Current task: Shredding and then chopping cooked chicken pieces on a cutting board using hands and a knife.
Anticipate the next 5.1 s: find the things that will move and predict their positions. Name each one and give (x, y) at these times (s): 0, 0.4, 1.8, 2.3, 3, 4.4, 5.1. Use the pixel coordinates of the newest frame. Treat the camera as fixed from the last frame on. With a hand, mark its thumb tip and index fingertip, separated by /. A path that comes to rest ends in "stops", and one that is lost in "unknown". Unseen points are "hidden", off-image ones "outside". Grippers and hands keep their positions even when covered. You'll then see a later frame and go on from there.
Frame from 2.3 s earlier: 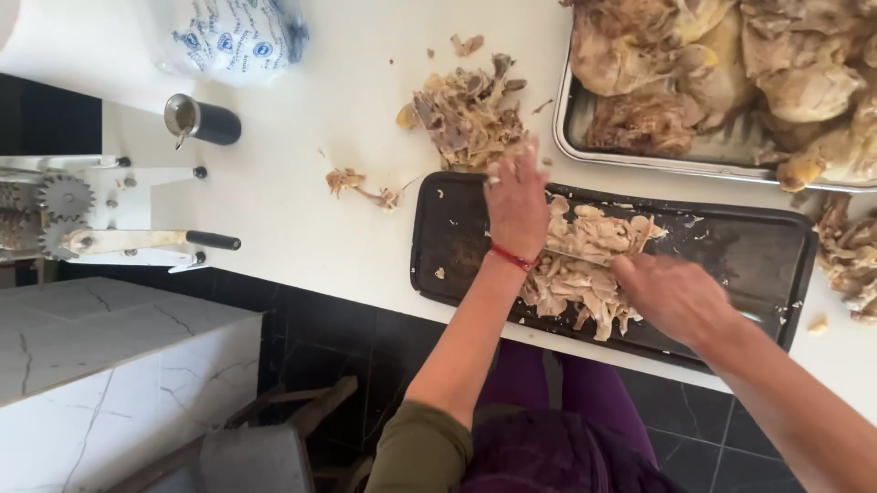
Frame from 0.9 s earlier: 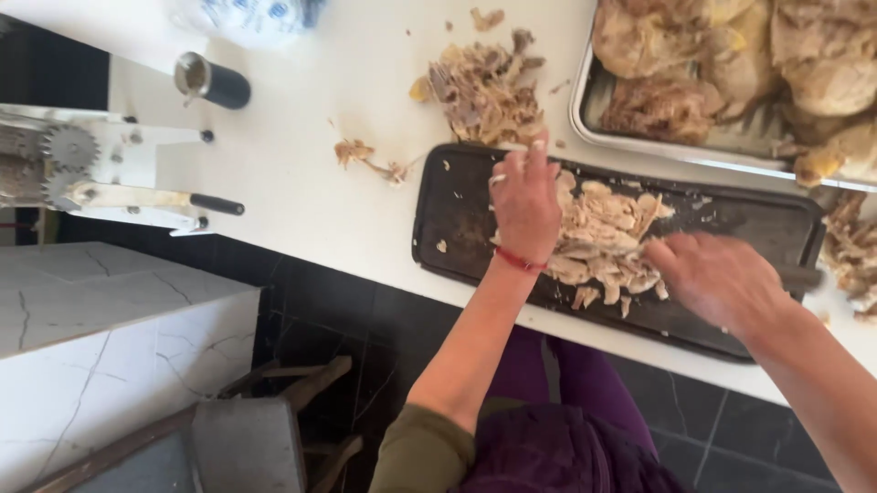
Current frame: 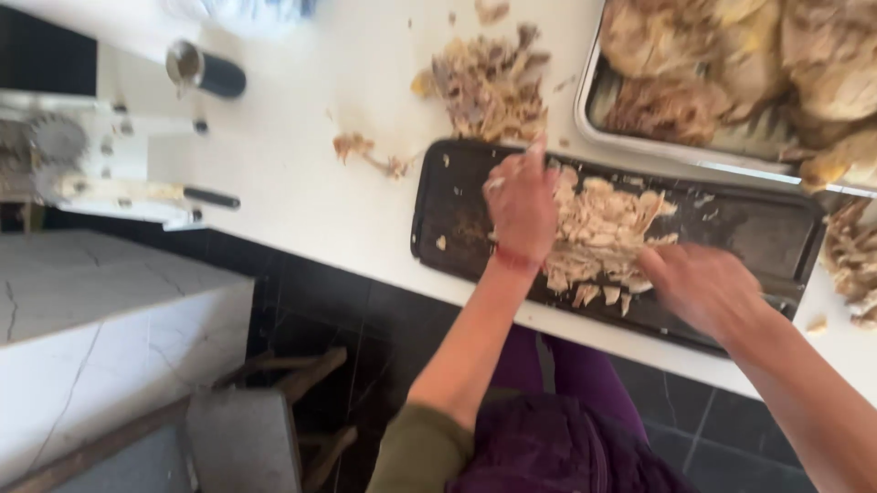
large chef's knife: (614, 249) (604, 243) (586, 236) (594, 239) (706, 220) (705, 264) (742, 288)
left hand: (553, 173)/(534, 141) (549, 164)/(534, 135) (543, 151)/(528, 127) (543, 146)/(527, 118) (514, 193)/(510, 166) (611, 173)/(607, 170) (652, 158)/(649, 157)
right hand: (659, 278)/(647, 267) (648, 257)/(650, 256) (640, 261)/(636, 252) (637, 258)/(636, 246) (735, 265)/(752, 268) (755, 322)/(745, 282) (774, 341)/(776, 304)

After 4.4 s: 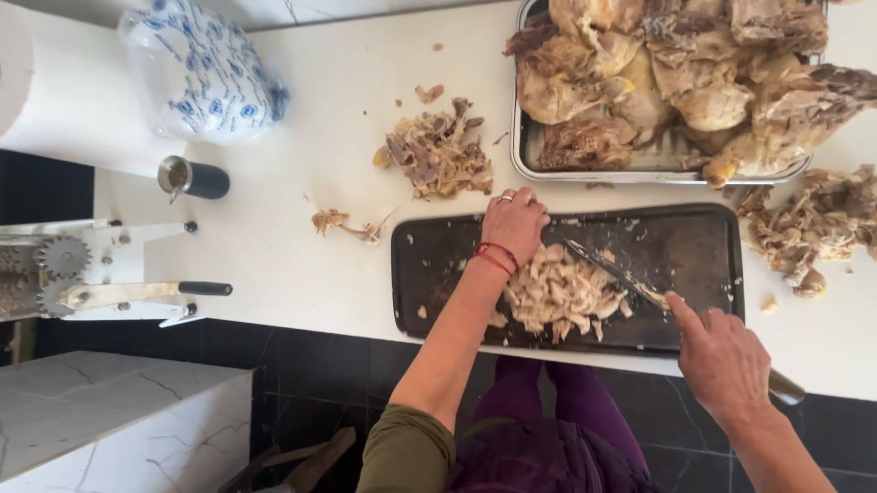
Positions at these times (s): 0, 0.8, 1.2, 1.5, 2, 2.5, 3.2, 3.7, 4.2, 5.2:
large chef's knife: (637, 286) (672, 303) (699, 276) (701, 233) (672, 219) (727, 274) (669, 227) (701, 284) (696, 302) (618, 279)
left hand: (543, 221)/(540, 218) (579, 202)/(577, 201) (556, 205)/(555, 206) (570, 203)/(575, 200) (574, 204)/(578, 203) (564, 261)/(567, 262) (566, 218)/(576, 198) (506, 218)/(513, 215) (511, 206)/(512, 202) (524, 267)/(515, 264)
right hand: (690, 332)/(672, 298) (710, 346)/(703, 313) (735, 315)/(737, 308) (748, 251)/(746, 246) (720, 210)/(708, 213) (771, 282)/(758, 274) (710, 219)/(704, 222) (749, 300)/(750, 293) (750, 328)/(752, 319) (654, 324)/(670, 319)

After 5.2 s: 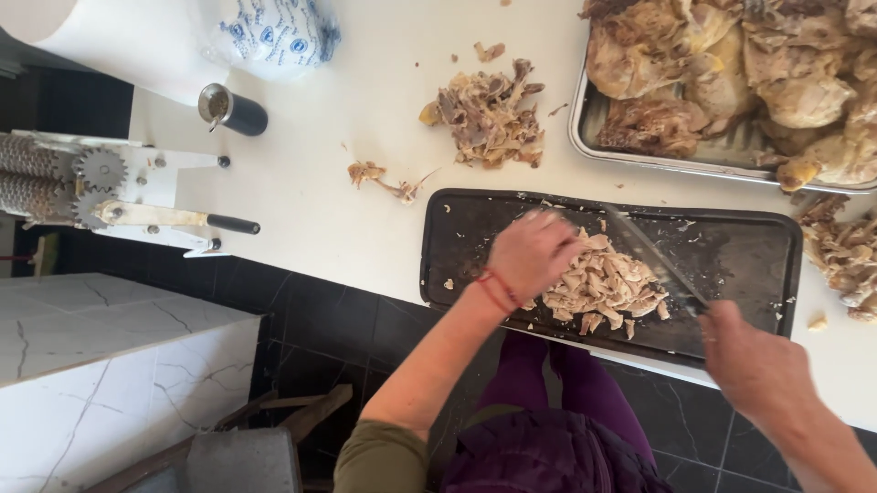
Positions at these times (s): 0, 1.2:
large chef's knife: (671, 274) (602, 270)
left hand: (579, 245)/(569, 242) (565, 188)/(548, 171)
right hand: (705, 326)/(723, 323) (643, 295)/(634, 287)

